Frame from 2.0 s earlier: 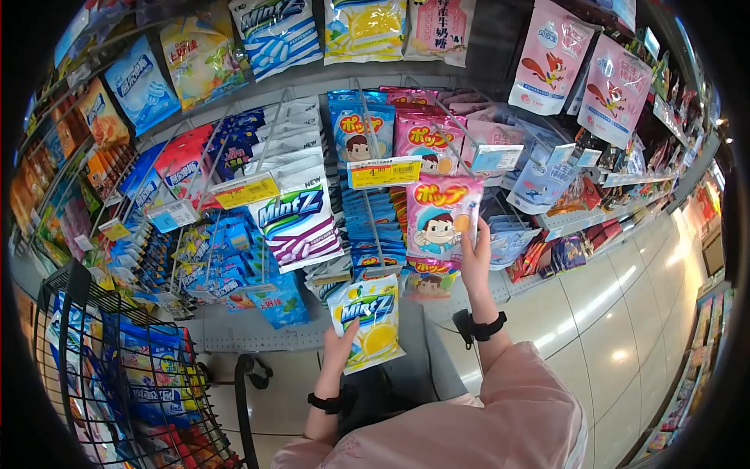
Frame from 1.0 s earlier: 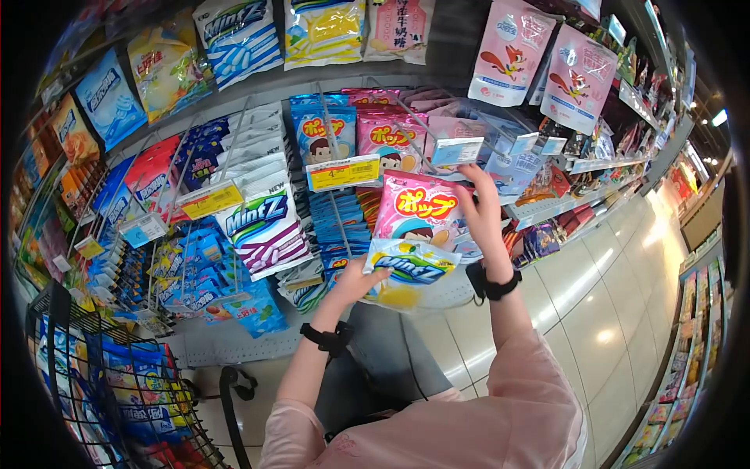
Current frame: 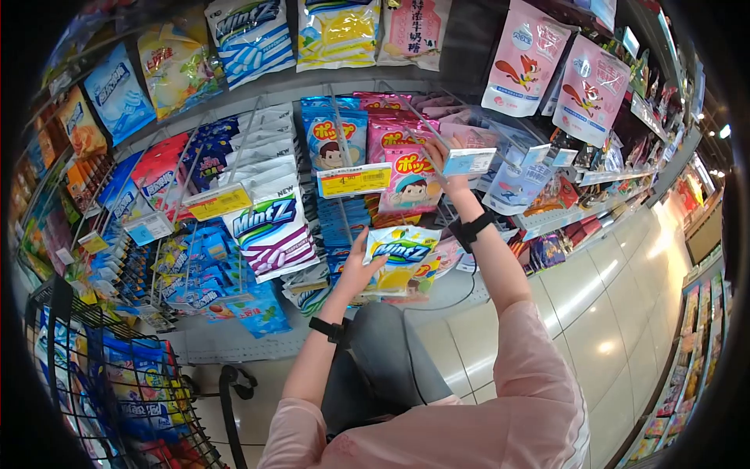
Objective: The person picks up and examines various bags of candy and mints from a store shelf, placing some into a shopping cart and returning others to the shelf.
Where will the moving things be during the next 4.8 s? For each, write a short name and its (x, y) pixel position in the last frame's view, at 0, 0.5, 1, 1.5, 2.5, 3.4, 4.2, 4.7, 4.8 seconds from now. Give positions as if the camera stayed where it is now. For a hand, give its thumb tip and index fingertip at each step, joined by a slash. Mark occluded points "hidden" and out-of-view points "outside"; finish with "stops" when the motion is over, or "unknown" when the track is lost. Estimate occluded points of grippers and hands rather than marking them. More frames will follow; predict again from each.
yellow MintZ bag: (397, 260) (380, 263) (388, 262) (422, 115) (370, 18) (352, 9) (342, 16) stops
left hand: (386, 257)/(383, 245) (366, 267)/(362, 264) (360, 263)/(362, 256) (307, 207)/(290, 175) outside (320, 18)/outside (49, 256)/(31, 240) (49, 339)/(59, 376) (48, 342)/(59, 377)
right hand: (430, 149)/(432, 145) (434, 191)/(437, 178) (402, 273)/(406, 256) (461, 138)/(478, 103) outside (385, 8)/outside (217, 323)/(191, 303) (199, 370)/(183, 355) (213, 387)/(198, 372)

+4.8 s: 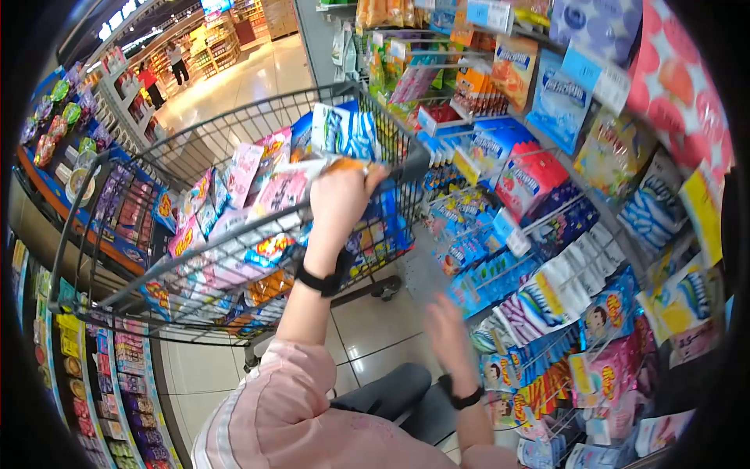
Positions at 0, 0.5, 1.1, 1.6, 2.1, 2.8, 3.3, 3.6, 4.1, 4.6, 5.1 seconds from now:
blue striped MintZ bag: (345, 132) (345, 132) (345, 132) (345, 132) (345, 132) (345, 132) (330, 133) (329, 146) (340, 100) (484, 281) (550, 431)
pink and white UHA milk candy bag: (281, 191) (281, 191) (281, 191) (281, 191) (281, 191) (281, 191) (281, 191) (281, 191) (281, 191) (281, 191) (285, 206)
left hand: (384, 176)/(355, 188) (384, 189)/(364, 209) (383, 201)/(362, 215) (372, 211)/(350, 226) (387, 203)/(362, 218) (234, 280)/(240, 276) (174, 273)/(190, 270) (173, 264)/(190, 268) (187, 270)/(208, 272) (272, 225)/(263, 237) (272, 212)/(261, 219)
right hand: (423, 322)/(429, 308) (486, 377)/(485, 376) (494, 390)/(496, 392) (450, 376)/(454, 378) (507, 438)/(506, 444) (323, 169)/(329, 135) (347, 135)/(354, 110) (338, 153)/(350, 129) (332, 97)/(351, 101) (498, 273)/(505, 275) (559, 437)/(557, 429)

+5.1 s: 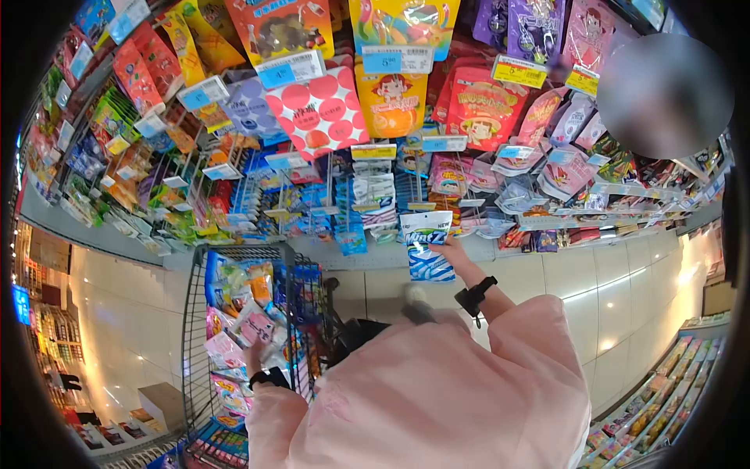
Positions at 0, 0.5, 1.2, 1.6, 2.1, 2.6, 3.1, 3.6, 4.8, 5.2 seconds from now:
blue striped MintZ bag: (428, 246) (436, 253) (437, 248) (425, 261) (379, 189) (374, 187) (371, 183) hidden hidden hidden
pink and white UHA milk candy bag: (257, 327) (229, 332) (260, 328) (254, 331) (252, 332) (253, 330) (255, 327) (254, 325) (330, 268) (391, 231)
left hand: (257, 337)/(258, 346) (236, 341)/(228, 347) (261, 343)/(263, 344) (263, 345)/(262, 345) (264, 345)/(261, 344) (264, 342)/(261, 342) (265, 342)/(263, 342) (264, 342)/(262, 341) (300, 332)/(285, 326) (293, 331)/(290, 329)
right hand: (430, 245)/(429, 243) (441, 248)/(438, 247) (437, 244)/(439, 242) (422, 263)/(427, 255) (382, 193)/(382, 182) (377, 186)/(376, 176) (376, 179)/(373, 171) (373, 152)/(383, 145) (344, 277)/(340, 261) (399, 242)/(400, 226)

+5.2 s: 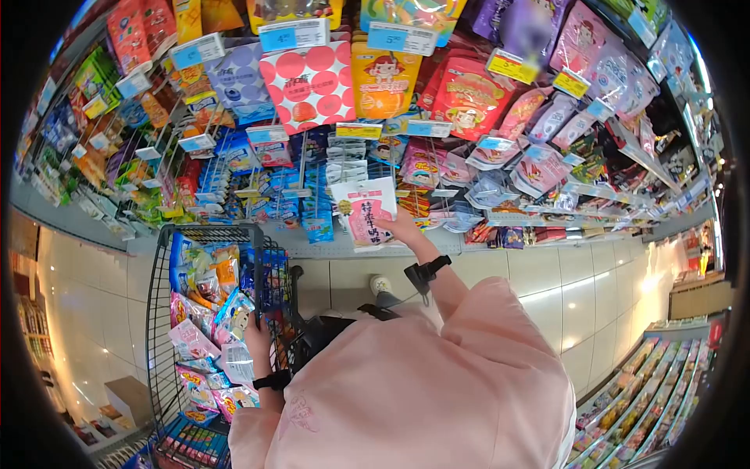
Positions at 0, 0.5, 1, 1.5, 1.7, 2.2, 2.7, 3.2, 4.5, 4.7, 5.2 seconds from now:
pink and white UHA milk candy bag: (368, 213) (394, 274) (380, 280) (369, 262) (363, 256) (346, 274) (333, 297) (345, 296) (464, 244) (473, 205) (471, 180)
black wire shopping cart: (220, 346) (220, 346) (209, 361) (199, 366) (199, 367) (189, 377) (184, 383) (200, 375) (238, 370) (246, 365) (264, 354)
left hand: (263, 317)/(259, 314) (266, 316)/(259, 316) (262, 320)/(259, 318) (257, 322)/(254, 321) (254, 325)/(250, 320) (246, 327)/(243, 325) (248, 332)/(245, 327) (254, 338)/(251, 332) (269, 389)/(270, 399) (276, 389)/(277, 399) (299, 388)/(297, 399)
right hand: (375, 225)/(376, 210) (403, 277)/(404, 265) (382, 278)/(389, 271) (373, 262)/(382, 256) (365, 258)/(374, 252) (343, 272)/(351, 258) (333, 294)/(337, 280) (355, 291)/(360, 287) (483, 236)/(475, 231) (490, 197)/(482, 192) (486, 167)/(479, 163)

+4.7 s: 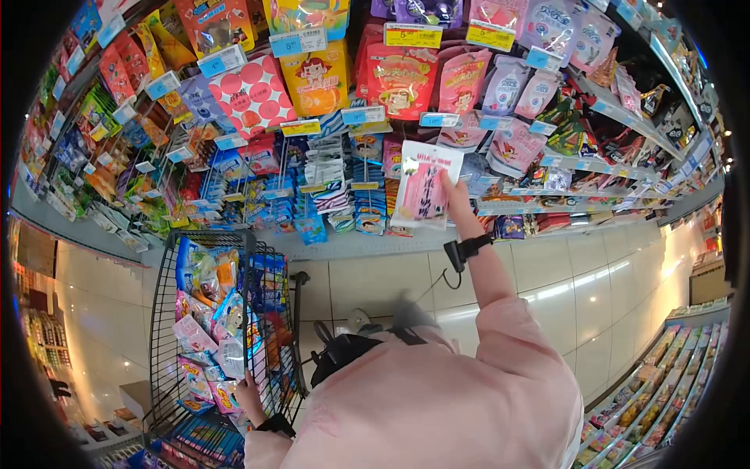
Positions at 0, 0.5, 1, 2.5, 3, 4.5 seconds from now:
pink and white UHA milk candy bag: (427, 186) (427, 163) (431, 157) (433, 150) hidden hidden
pink squirrel lollipop pouch: (232, 356) (232, 356) (232, 356) (232, 356) (232, 356) (283, 347)
black wire shopping cart: (220, 346) (230, 340) (242, 340) stops
left hand: (248, 372)/(252, 384) (265, 371)/(267, 384) (281, 369)/(280, 379) (443, 149)/(432, 126) (338, 220)/(322, 206) (252, 358)/(251, 362)
right hand: (442, 175)/(437, 173) (441, 148)/(435, 145) (442, 146)/(438, 145) (436, 136)/(433, 134) (417, 127)/(419, 127) (416, 277)/(416, 277)

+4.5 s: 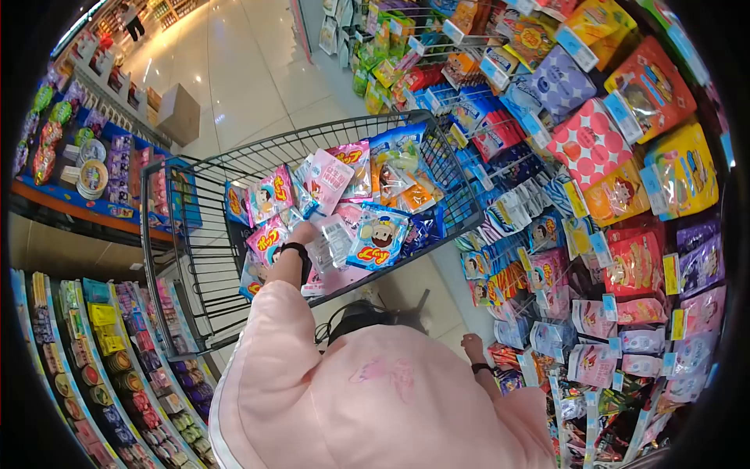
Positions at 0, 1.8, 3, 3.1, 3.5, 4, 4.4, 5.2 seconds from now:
pink squirrel lollipop pouch: (332, 244) (455, 264) (564, 357) (571, 357) (581, 350) (582, 343) (583, 334) (574, 334)
pink squirrel lollipop pouch: (327, 181) (328, 180) (371, 169) (389, 169) (478, 254) (505, 293) (503, 298) (500, 301)
left hand: (316, 228)/(308, 227) (335, 208)/(334, 204) (362, 198)/(350, 195) (379, 202)/(367, 199) (456, 259)/(452, 247) (484, 298)/(480, 294) (483, 303)/(478, 300) (483, 306)/(477, 303)
right hand: (462, 339)/(461, 339) (465, 278)/(468, 269) (566, 371)/(560, 365) (573, 369)/(567, 364) (585, 359)/(580, 355) (585, 352)/(580, 348) (587, 340)/(583, 337) (576, 341)/(569, 341)

